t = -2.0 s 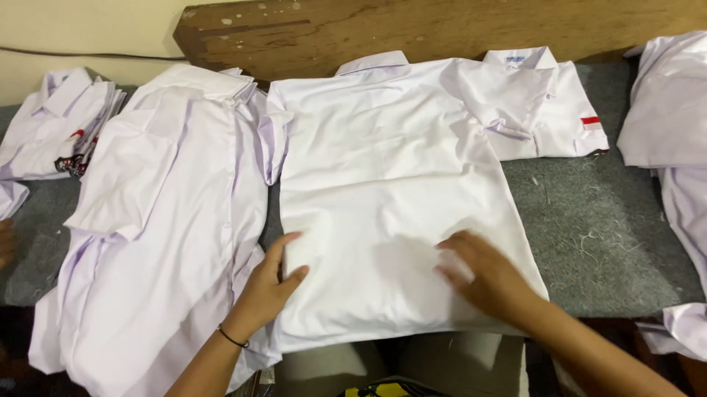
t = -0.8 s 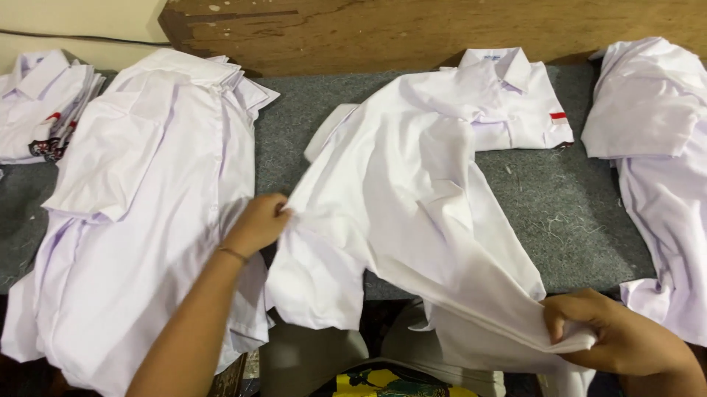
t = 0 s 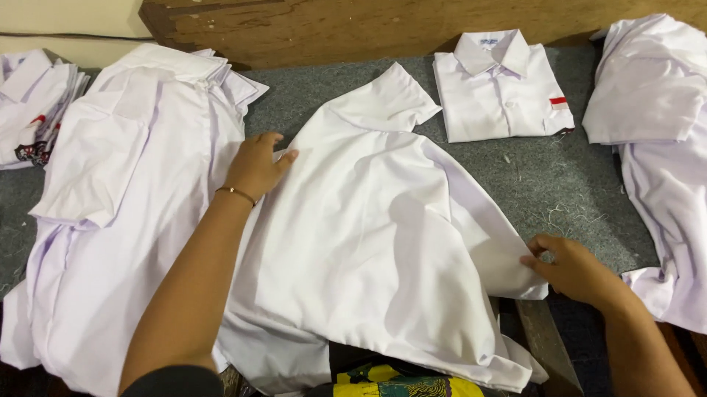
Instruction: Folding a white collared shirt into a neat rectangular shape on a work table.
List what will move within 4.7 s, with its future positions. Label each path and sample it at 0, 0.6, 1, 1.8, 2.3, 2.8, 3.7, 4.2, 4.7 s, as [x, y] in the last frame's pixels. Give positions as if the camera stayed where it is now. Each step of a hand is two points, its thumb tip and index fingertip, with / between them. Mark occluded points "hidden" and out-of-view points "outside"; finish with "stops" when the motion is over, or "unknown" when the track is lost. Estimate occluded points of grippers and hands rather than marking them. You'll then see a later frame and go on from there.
white short-sleeved collared shirt: [376, 237] [413, 190] [400, 166] [403, 169] [407, 182] stops
left hand: [294, 151]/[281, 138] [235, 106]/[229, 107] [245, 121]/[225, 94] [259, 275]/[260, 259] [257, 295]/[266, 284] [312, 224]/[313, 210] [308, 228]/[306, 211] stops
right hand: [525, 261]/[528, 264] [608, 49]/[607, 70] [524, 62]/[547, 8] [569, 231]/[566, 225] [586, 252]/[593, 250] [466, 169]/[468, 152] [505, 154]/[504, 149] [589, 151]/[595, 139] [512, 198]/[524, 198]

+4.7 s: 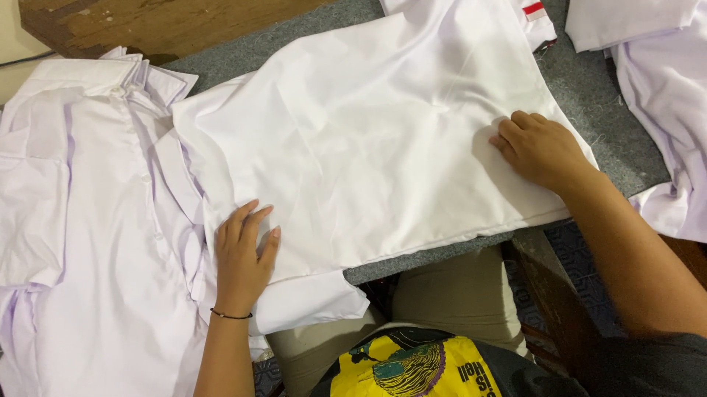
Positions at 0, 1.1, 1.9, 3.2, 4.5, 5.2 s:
left hand: [273, 231]/[271, 209] [274, 232]/[271, 210] [256, 251]/[270, 230] [204, 300]/[220, 282] [218, 245]/[206, 232] [196, 251]/[204, 229]
right hand: [494, 141]/[509, 136] [456, 71]/[474, 82] [543, 110]/[530, 95] [622, 151]/[613, 151] [564, 107]/[578, 100] [589, 108]/[603, 124]

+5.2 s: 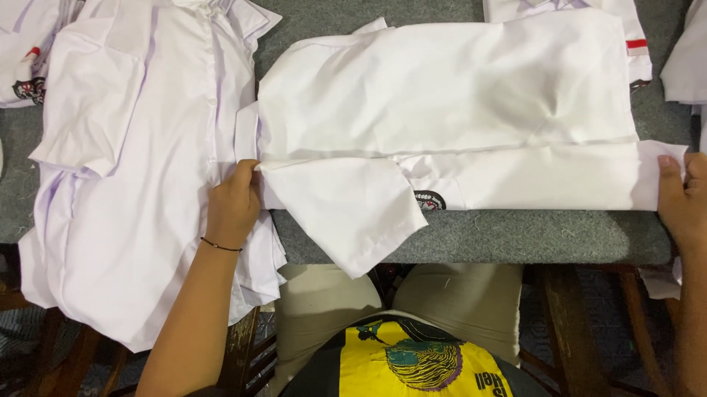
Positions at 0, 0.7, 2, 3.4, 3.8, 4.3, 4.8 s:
left hand: [242, 186]/[256, 168] [252, 175]/[254, 171] [260, 177]/[233, 157] [238, 187]/[243, 186] [265, 197]/[273, 175] [266, 182]/[258, 184] [259, 190]/[258, 193]
right hand: [666, 158]/[675, 178] [646, 164]/[658, 177] [648, 165]/[663, 180] [642, 161]/[663, 174] [648, 158]/[667, 171] [653, 156]/[674, 184] [646, 158]/[669, 188]

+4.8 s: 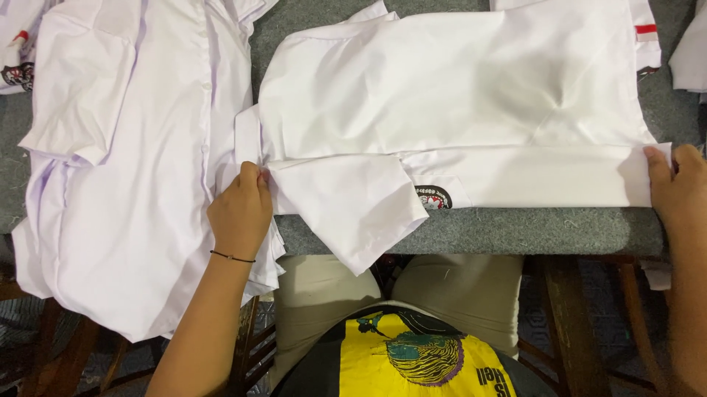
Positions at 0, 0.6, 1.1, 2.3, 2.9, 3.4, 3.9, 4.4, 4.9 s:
left hand: [256, 179]/[255, 183] [277, 191]/[290, 166] [281, 192]/[292, 170] [279, 191]/[291, 170] [294, 205]/[301, 186] [268, 146]/[270, 135] [331, 199]/[335, 179] [352, 203]/[343, 164] [348, 203]/[342, 165]
right hand: [651, 147]/[674, 178] [446, 220]/[427, 194] [419, 238]/[406, 224] [421, 221]/[421, 223] [419, 204]/[397, 200] [415, 106]/[415, 101] [385, 182]/[378, 172] [382, 188]/[384, 185] [305, 138]/[303, 124]

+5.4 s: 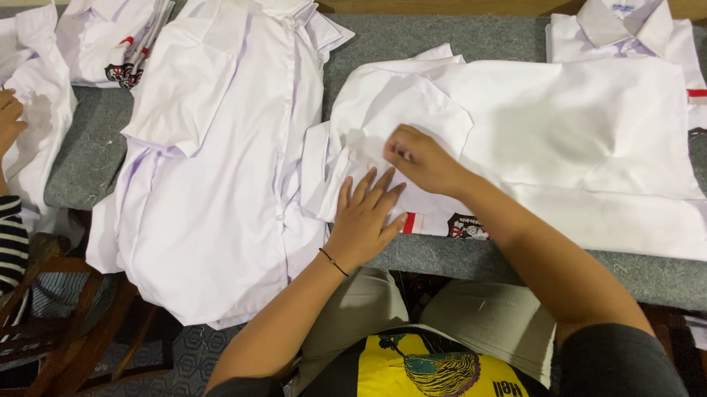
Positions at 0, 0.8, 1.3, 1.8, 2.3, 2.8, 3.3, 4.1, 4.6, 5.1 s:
white short-sleeved collared shirt: [506, 152] [519, 156] [518, 154] [517, 148] [509, 142] [507, 138] [504, 137] [506, 141] [505, 142] [510, 138]
left hand: [407, 217]/[403, 185] [390, 159]/[384, 125] [403, 127]/[387, 101] [391, 128]/[392, 103] [376, 126]/[385, 110] [368, 144]/[386, 131] [359, 122]/[370, 132] [385, 132]/[374, 140] [378, 127]/[380, 128] [372, 112]/[379, 103]
right hand: [386, 155]/[389, 154] [456, 143]/[483, 122] [463, 120]/[465, 110] [463, 147]/[476, 114] [449, 157]/[452, 134] [465, 175]/[443, 154] [459, 199]/[441, 190] [465, 161]/[451, 158] [459, 173]/[448, 170] [454, 162]/[446, 146]

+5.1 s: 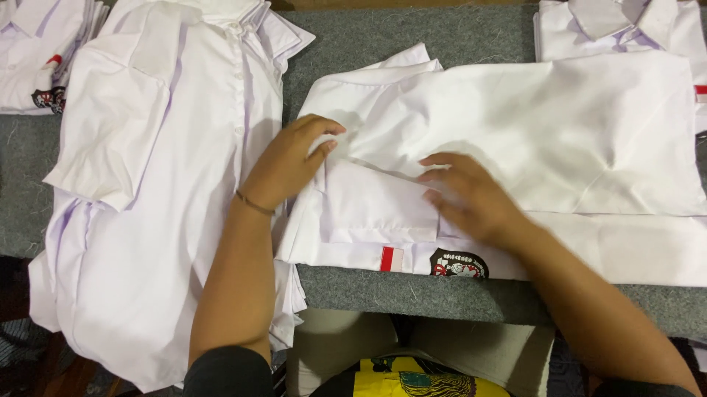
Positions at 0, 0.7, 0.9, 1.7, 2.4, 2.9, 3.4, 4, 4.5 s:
white short-sleeved collared shirt: [493, 170] [493, 174] [495, 176] [509, 176] [501, 173] [496, 173] stops
left hand: [332, 144]/[341, 132] [387, 226]/[370, 178] [383, 226]/[368, 176] [336, 196]/[308, 181] [305, 211]/[294, 207] [292, 256]/[274, 240] [284, 260]/[279, 250] [321, 196]/[304, 202] [311, 195]/[298, 200]
right hand: [431, 197]/[421, 179] [448, 242]/[456, 197] [539, 246]/[556, 192] outside [706, 217]/outside [703, 202]/outside [703, 202]/outside [698, 199]/outside outside

